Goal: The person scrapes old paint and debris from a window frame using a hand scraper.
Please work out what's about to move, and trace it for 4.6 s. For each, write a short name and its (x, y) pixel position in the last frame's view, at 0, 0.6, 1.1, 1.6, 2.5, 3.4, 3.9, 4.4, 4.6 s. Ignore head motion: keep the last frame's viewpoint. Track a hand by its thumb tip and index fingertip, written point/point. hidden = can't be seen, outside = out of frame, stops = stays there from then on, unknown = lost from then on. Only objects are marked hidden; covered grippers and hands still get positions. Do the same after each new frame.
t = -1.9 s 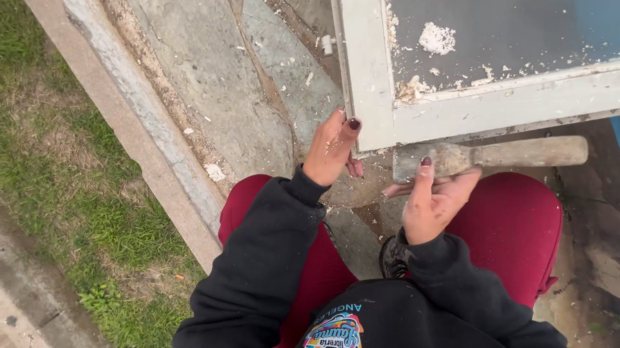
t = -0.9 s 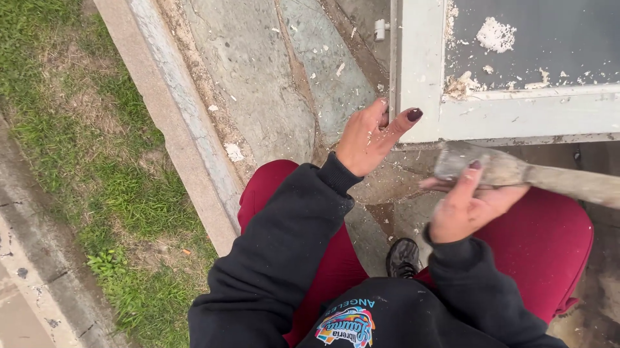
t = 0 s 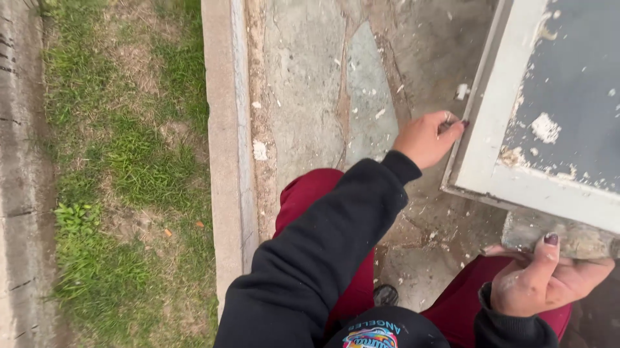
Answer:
metal hand scraper with wooden handle: (591, 242) outside outside hidden hidden outside outside outside outside
left hand: (457, 128)/(454, 130) (422, 213)/(409, 170) outside/(425, 315) outside outside/(390, 343) outside/(552, 138) (604, 170)/(515, 125) (589, 181)/(498, 138) (575, 182)/(495, 139)
right hand: (552, 248)/(604, 230) outside unknown

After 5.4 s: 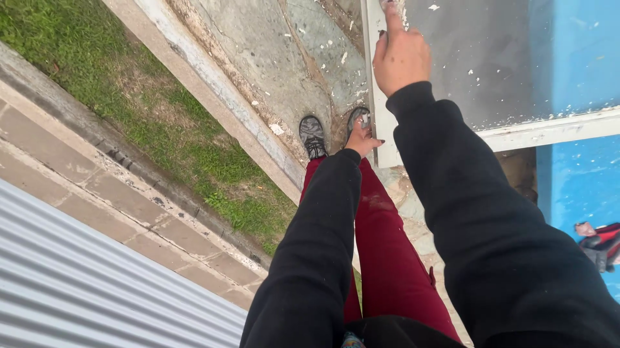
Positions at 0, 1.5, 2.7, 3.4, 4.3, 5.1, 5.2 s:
metal hand scraper with wooden handle: (394, 12) outside outside outside outside outside outside
left hand: (379, 144)/(361, 114) (395, 73)/(384, 56) (384, 68)/(382, 37) (389, 61)/(382, 35) (386, 35)/(372, 16) (385, 36)/(377, 10) (387, 35)/(377, 8)
right hand: (388, 37)/(391, 5) outside outside outside outside outside outside

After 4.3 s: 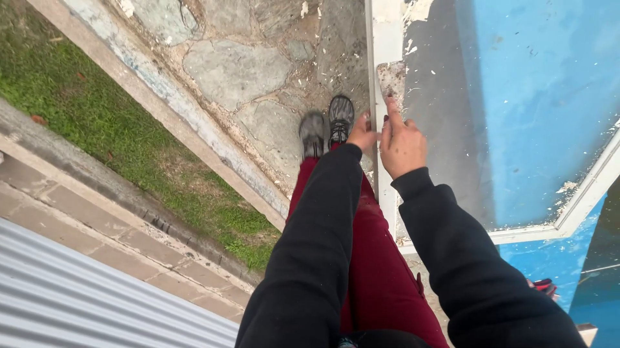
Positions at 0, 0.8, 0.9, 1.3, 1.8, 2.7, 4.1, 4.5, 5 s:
metal hand scraper with wooden handle: (392, 99) (398, 81) (397, 98) (395, 89) (390, 65) (405, 96) (385, 93) (392, 63) (395, 68)
left hand: (388, 134)/(375, 109) (387, 137)/(379, 106) (389, 137)/(380, 104) (381, 130)/(376, 101) (380, 122)/(377, 99) (380, 133)/(370, 99) (374, 124)/(371, 103) (377, 124)/(369, 106) (379, 128)/(374, 112)
right hand: (388, 122)/(387, 99) (390, 106)/(391, 81) (390, 122)/(390, 99) (388, 116)/(388, 92) (382, 94)/(383, 68) (400, 119)/(399, 95) (379, 123)/(382, 95) (388, 94)/(390, 65) (391, 99)/(392, 69)

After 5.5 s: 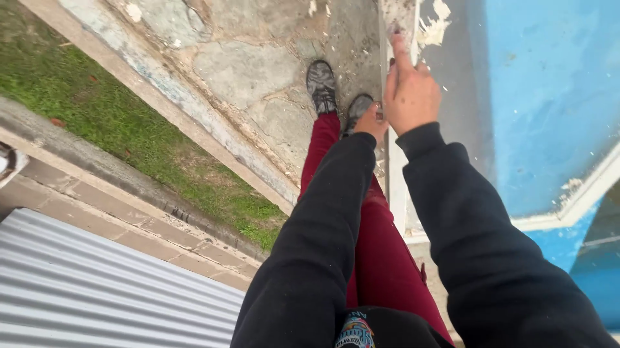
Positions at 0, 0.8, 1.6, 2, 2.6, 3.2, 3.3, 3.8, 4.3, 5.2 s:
metal hand scraper with wooden handle: (400, 31) (400, 33) (405, 45) (408, 80) outside outside outside (421, 4) outside (396, 7)
left hand: (386, 123)/(380, 102) (382, 127)/(381, 108) (386, 124)/(378, 114) (388, 121)/(379, 113) (389, 122)/(380, 115) (396, 119)/(384, 111) (394, 120)/(384, 112) (396, 115)/(382, 108) (397, 114)/(385, 106) (396, 113)/(388, 104)
right hand: (396, 69)/(399, 33) (392, 72)/(397, 36) (395, 75)/(398, 45) (403, 108)/(402, 83) (407, 32)/outside (421, 19)/outside outside (422, 27)/outside (413, 39)/(408, 9) (391, 38)/outside

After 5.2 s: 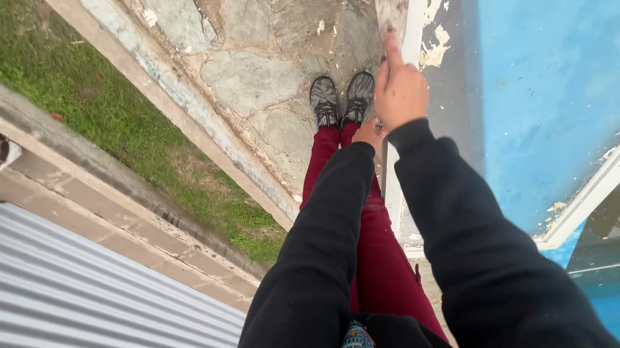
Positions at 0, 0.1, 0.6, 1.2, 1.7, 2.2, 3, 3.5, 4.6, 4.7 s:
metal hand scraper with wooden handle: (393, 29) (394, 24) (417, 42) (420, 25) (422, 19) (424, 15) (429, 9) hidden (417, 6) outside
left hand: (387, 127)/(380, 117) (388, 127)/(380, 116) (389, 128)/(377, 119) (386, 129)/(375, 121) (386, 128)/(375, 119) (388, 129)/(377, 121) (389, 132)/(377, 124) (388, 135)/(377, 126) (387, 140)/(379, 130) (387, 140)/(378, 131)
right hand: (387, 58)/(392, 20) (388, 56)/(391, 24) (413, 68)/(416, 33) (416, 46)/(418, 25) (419, 38)/(418, 18) unknown

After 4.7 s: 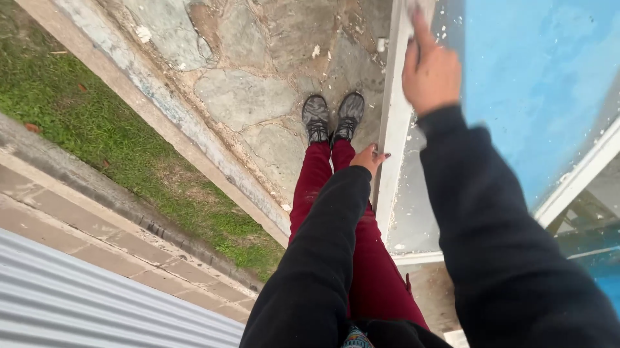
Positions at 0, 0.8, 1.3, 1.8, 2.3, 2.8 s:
metal hand scraper with wooden handle: (420, 15) (433, 42) (418, 63) (397, 83) (544, 108) (445, 136)
left hand: (385, 156)/(376, 147) (386, 154)/(374, 144) (385, 156)/(373, 147) (377, 154)/(369, 146) (380, 145)/(359, 127) (399, 95)/(383, 72)
right hand: (418, 51)/(416, 16) (432, 64)/(432, 36) (415, 84)/(418, 53) (390, 107)/(395, 80) (520, 133)/(542, 108) (440, 165)/(444, 139)

